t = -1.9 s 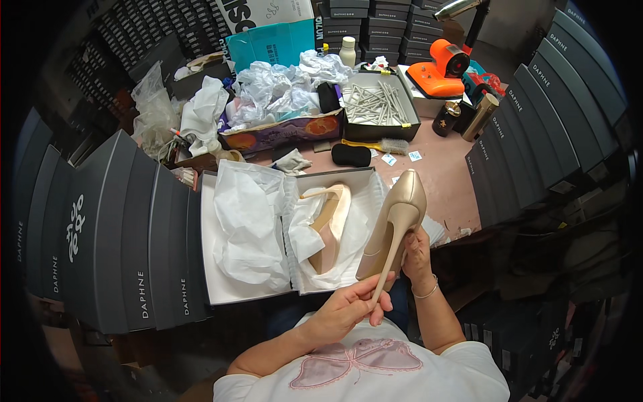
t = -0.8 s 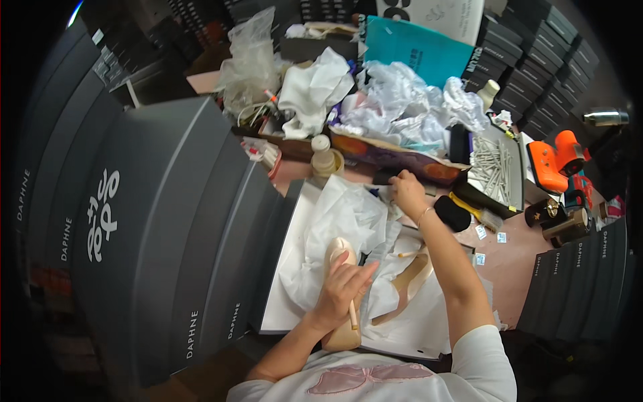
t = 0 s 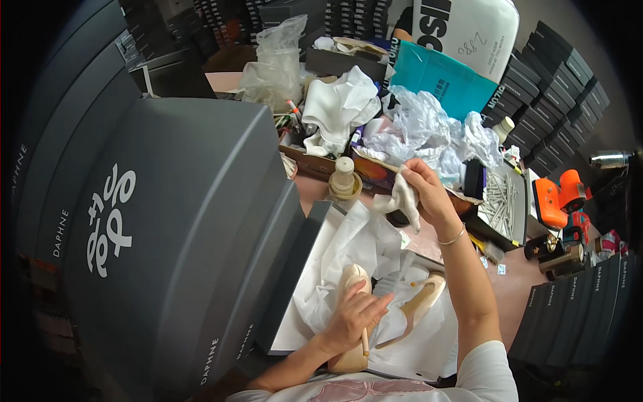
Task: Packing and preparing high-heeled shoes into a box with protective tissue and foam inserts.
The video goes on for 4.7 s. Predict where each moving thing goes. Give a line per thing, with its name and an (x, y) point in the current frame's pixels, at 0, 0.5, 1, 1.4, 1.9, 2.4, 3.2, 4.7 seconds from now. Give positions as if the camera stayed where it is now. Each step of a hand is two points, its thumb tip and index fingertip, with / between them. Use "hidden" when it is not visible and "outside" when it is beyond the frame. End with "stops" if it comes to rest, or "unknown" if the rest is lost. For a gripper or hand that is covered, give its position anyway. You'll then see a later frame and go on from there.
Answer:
champagne satin high-heeled shoe: (352, 312) (352, 308) (350, 309) (349, 309) (355, 323) (373, 373) (377, 373) (380, 378)
small white wiping cloth: (401, 200) (355, 172) (349, 170) (396, 181) (392, 206) outside stops
small clear plastic bottle: (344, 180) (341, 180) (340, 181) (365, 169) (341, 176) stops
left hand: (382, 311)/(392, 294) (387, 316)/(395, 297) (385, 314)/(394, 295) (383, 312)/(394, 292) (382, 339)/(398, 332) (391, 395)/(399, 393) (398, 390)/(419, 377) (401, 396)/(421, 381)
right hand: (405, 167)/(402, 172) (347, 165)/(347, 162) (348, 179)/(352, 161) (402, 166)/(414, 160) (402, 174)/(394, 166) outside outside outside

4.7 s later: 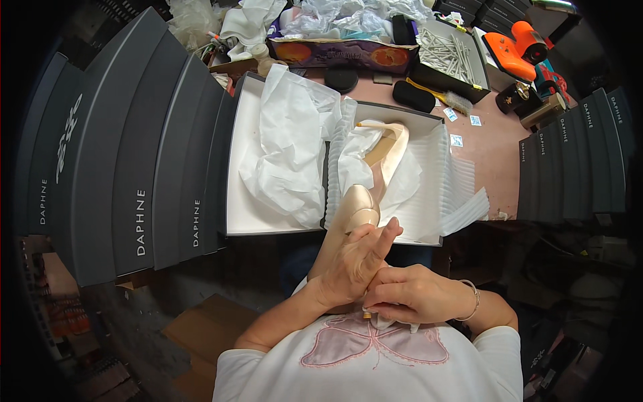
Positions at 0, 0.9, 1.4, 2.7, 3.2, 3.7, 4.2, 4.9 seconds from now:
small white wiping cloth: (386, 318) (386, 302) (385, 308) (378, 313) (380, 314) (378, 313) (379, 310) (393, 299)
left hand: (390, 258)/(393, 216) (378, 246)/(379, 203) (374, 248)/(378, 201) (374, 243)/(387, 202) (370, 242)/(382, 202) (375, 243)/(387, 203) (375, 243)/(389, 200) (370, 242)/(382, 202)
right hand: (376, 313)/(370, 306) (381, 292)/(376, 284) (378, 303)/(372, 293) (373, 313)/(369, 302) (378, 308)/(376, 299) (373, 311)/(368, 302) (374, 309)/(370, 301) (393, 292)/(393, 285)

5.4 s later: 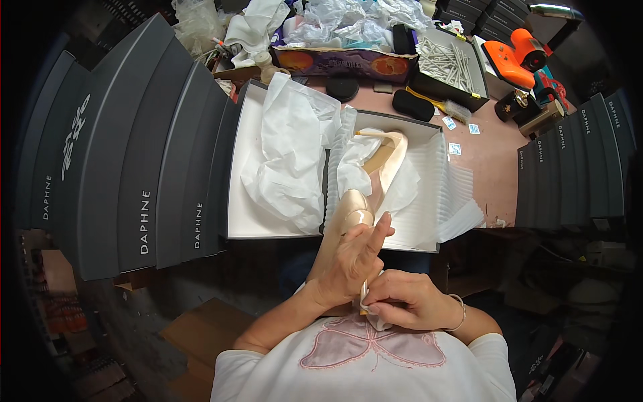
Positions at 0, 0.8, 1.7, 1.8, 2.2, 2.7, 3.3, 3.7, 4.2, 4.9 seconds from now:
small white wiping cloth: (377, 316) (385, 311) (384, 303) (390, 288) (390, 304) (390, 304) (386, 314) (386, 315) (388, 308) (387, 305)
left hand: (376, 256)/(387, 211) (386, 262)/(396, 215) (378, 249)/(387, 206) (370, 247)/(375, 204) (376, 251)/(387, 212) (384, 255)/(391, 210) (385, 255)/(387, 211) (381, 255)/(391, 210) (386, 259)/(393, 211) (384, 253)/(388, 206)
right hand: (373, 310)/(367, 303) (385, 308)/(375, 298) (384, 298)/(373, 287) (394, 282)/(390, 272) (390, 299)/(385, 292) (380, 293)/(376, 286) (377, 307)/(371, 300) (383, 314)/(374, 305) (378, 301)/(372, 294) (384, 299)/(376, 289)

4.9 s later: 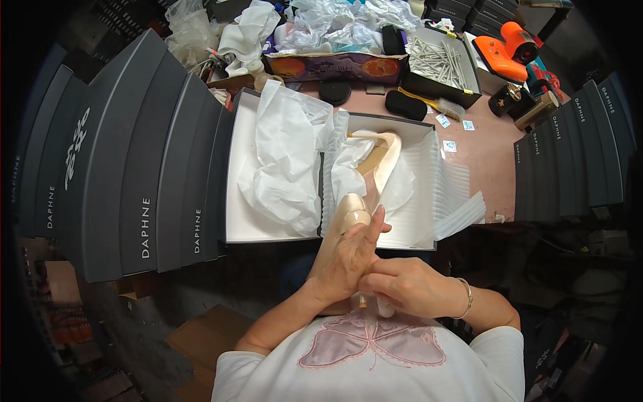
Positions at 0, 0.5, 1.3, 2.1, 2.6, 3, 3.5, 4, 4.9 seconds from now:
champagne satin high-heeled shoe: (342, 235) (336, 233) (342, 235) (336, 169) (424, 169) (420, 170) (431, 171) (435, 178) (435, 178)
small white wiping cloth: (385, 305) (388, 289) (384, 309) (453, 119) stops
left hand: (379, 253)/(380, 206) (372, 258)/(370, 211) (380, 257)/(384, 214) (390, 210)/(424, 183) (381, 235)/(396, 211) (379, 241)/(392, 224) (389, 250)/(406, 245) stops
right hand: (381, 298)/(372, 288) (386, 278)/(381, 270) (376, 303)/(372, 295) (343, 245)/(344, 172) (405, 200)/(414, 171) (406, 200)/(415, 171) (416, 201)/(432, 178) (418, 206)/(433, 183) (417, 206)/(433, 181)

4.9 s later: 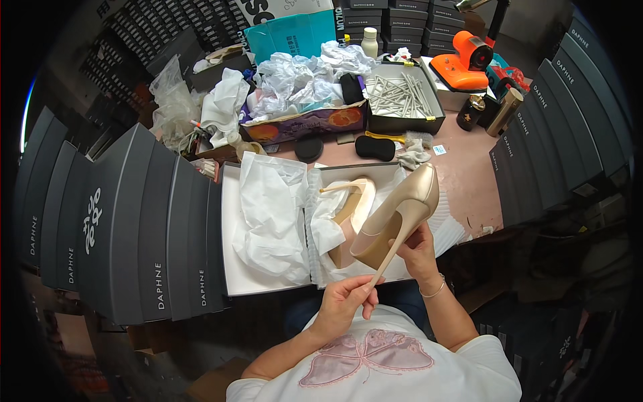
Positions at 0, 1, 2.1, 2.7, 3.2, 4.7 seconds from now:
champagne satin high-heeled shoe: (400, 214) (393, 216) (386, 287) (385, 295) (400, 327) (405, 329)
small white wiping cloth: (413, 154) (413, 154) (409, 158) (426, 206) (445, 293) (430, 290)
left hand: (367, 285)/(382, 279) (374, 294)/(384, 272) (374, 286)/(378, 279) (400, 320)/(409, 310) (417, 294)/(432, 287) (411, 313)/(415, 292)
right hand: (390, 242)/(401, 217) (387, 242)/(393, 215) (407, 161)/(408, 152) (435, 191)/(433, 189) (448, 281)/(446, 277) (417, 299)/(420, 288)

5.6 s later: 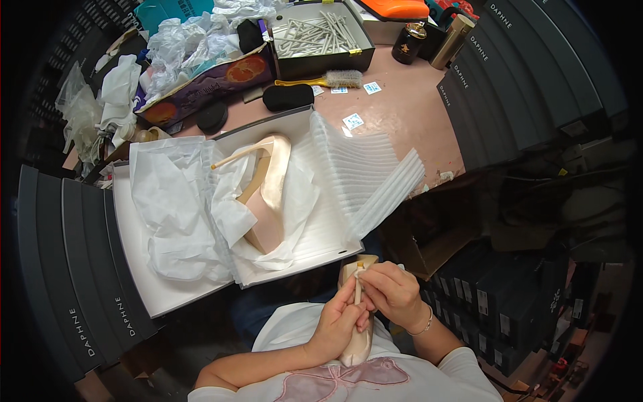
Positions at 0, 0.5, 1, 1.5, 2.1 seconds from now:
small white wiping cloth: (374, 273) (383, 285) (377, 287) (374, 294) (368, 279)
left hand: (362, 306)/(365, 273) (357, 302)/(362, 267) (352, 294)/(360, 266) (356, 299)/(354, 265) (355, 300)/(353, 265)
right hand: (366, 287)/(364, 275) (385, 272)/(385, 266) (367, 272)/(369, 269) (353, 278)/(356, 277) (350, 269)/(354, 265)

